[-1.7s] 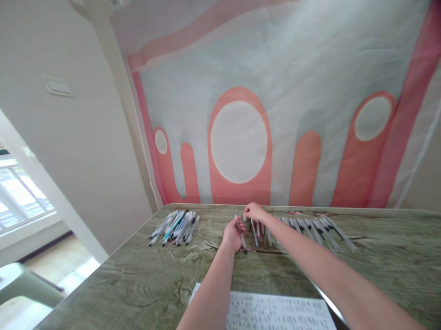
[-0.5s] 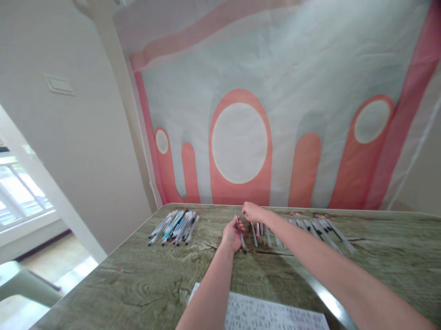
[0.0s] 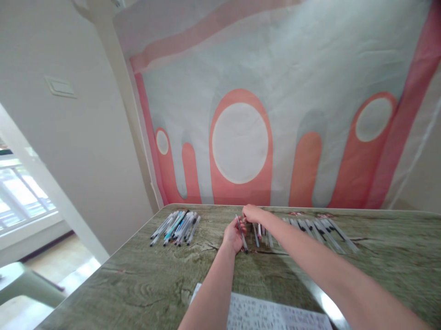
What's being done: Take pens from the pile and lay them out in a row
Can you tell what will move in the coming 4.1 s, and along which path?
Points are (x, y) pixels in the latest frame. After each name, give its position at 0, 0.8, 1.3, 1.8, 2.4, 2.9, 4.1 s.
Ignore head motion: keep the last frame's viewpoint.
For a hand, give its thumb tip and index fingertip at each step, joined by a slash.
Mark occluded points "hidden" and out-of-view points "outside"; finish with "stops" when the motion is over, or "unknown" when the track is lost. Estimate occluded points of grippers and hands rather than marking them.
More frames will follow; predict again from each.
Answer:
left hand: (238, 218)/(240, 218) (243, 219)/(245, 220) (250, 221)/(252, 224) (250, 221)/(252, 225) (237, 217)/(240, 217) (237, 217)/(240, 217) (246, 219)/(248, 222)
right hand: (246, 222)/(246, 220) (244, 211)/(245, 218) (249, 214)/(252, 219) (250, 214)/(251, 219) (249, 221)/(249, 224) (249, 222)/(249, 225) (250, 211)/(249, 216)

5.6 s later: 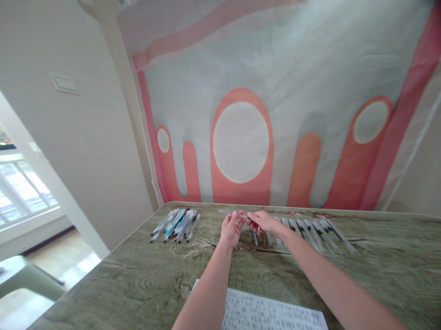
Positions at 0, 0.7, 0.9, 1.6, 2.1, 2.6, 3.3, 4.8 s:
translucent white gel pen: (233, 214) (234, 213) (235, 214) (236, 214) (236, 214) (220, 216) (237, 216) (242, 224)
left hand: (236, 214)/(236, 215) (236, 214)/(236, 214) (236, 214)/(235, 214) (236, 214)/(236, 214) (236, 214)/(236, 215) (222, 213)/(224, 216) (239, 215)/(239, 214) (240, 225)/(242, 220)
right hand: (248, 214)/(249, 224) (248, 214)/(251, 224) (248, 216)/(251, 224) (248, 215)/(250, 225) (249, 220)/(251, 222) (267, 222)/(268, 225) (250, 227)/(251, 231) (250, 225)/(248, 223)

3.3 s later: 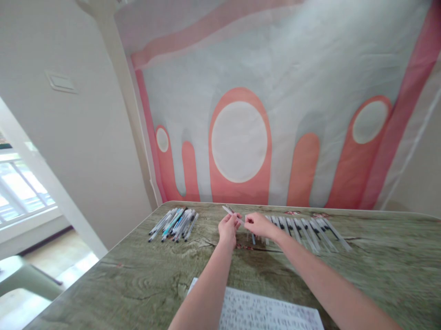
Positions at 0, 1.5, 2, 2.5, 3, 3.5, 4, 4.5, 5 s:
translucent white gel pen: (234, 215) (239, 223) (241, 224) (242, 224) (239, 233) stops
translucent white gel pen: hidden hidden hidden hidden hidden (191, 222) (211, 216) (243, 220) (240, 223)
left hand: (236, 214)/(236, 214) (238, 224)/(239, 220) (238, 226)/(240, 221) (241, 226)/(243, 223) (210, 219)/(209, 214) (196, 224)/(196, 222) (209, 219)/(210, 216) (249, 220)/(251, 224) (246, 216)/(248, 222)
right hand: (247, 226)/(248, 230) (247, 224)/(246, 223) (250, 216)/(248, 217) (252, 215)/(250, 217) (252, 216)/(250, 218) (252, 216)/(250, 217) (251, 216)/(250, 217) (252, 211)/(248, 213) (248, 211)/(247, 217)

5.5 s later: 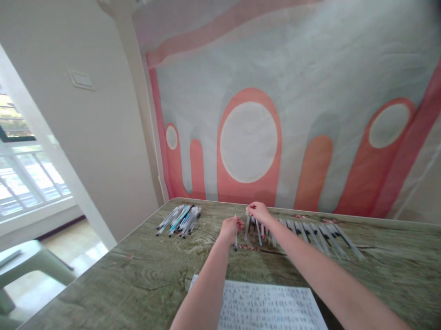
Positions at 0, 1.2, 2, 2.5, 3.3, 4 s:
left hand: (238, 217)/(241, 219) (243, 217)/(245, 219) (248, 220)/(250, 225) (246, 220)/(249, 225) (237, 215)/(240, 215) (234, 214)/(238, 213)
right hand: (248, 208)/(248, 210) (247, 211)/(245, 215) (250, 215)/(249, 219) (248, 214)/(248, 217) (246, 217)/(247, 220) (245, 216)/(246, 218)

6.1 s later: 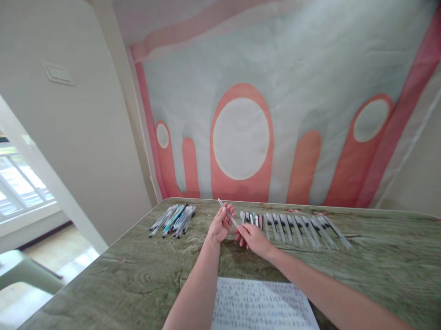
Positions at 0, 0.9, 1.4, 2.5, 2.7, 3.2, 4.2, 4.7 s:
translucent white gel pen: (229, 214) (229, 214) (229, 214) (228, 214) (228, 214) (228, 214) (225, 214) (213, 213)
left hand: (225, 210)/(226, 205) (225, 210)/(226, 205) (225, 211)/(226, 205) (225, 211)/(225, 205) (225, 211)/(225, 205) (224, 210)/(224, 206) (221, 209)/(221, 205) (210, 210)/(211, 206)

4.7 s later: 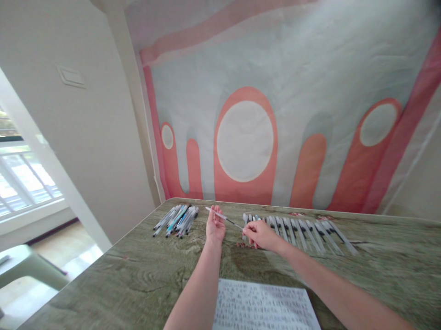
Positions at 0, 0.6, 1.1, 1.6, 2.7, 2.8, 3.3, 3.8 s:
translucent white gel pen: (217, 214) (231, 215) (231, 219) (237, 220) (237, 223) (237, 223) (238, 223) (237, 227)
left hand: (214, 211)/(214, 207) (228, 210)/(230, 209) (235, 213)/(235, 211) (240, 224)/(242, 218) (239, 223)/(242, 220) (239, 223)/(242, 220) (239, 223)/(241, 219) (212, 218)/(212, 213)
right hand: (245, 232)/(245, 238) (252, 221)/(251, 229) (243, 234)/(246, 244) (252, 222)/(251, 227) (243, 219)/(242, 218) (243, 219)/(242, 219) (246, 216)/(245, 216) (235, 250)/(234, 256)

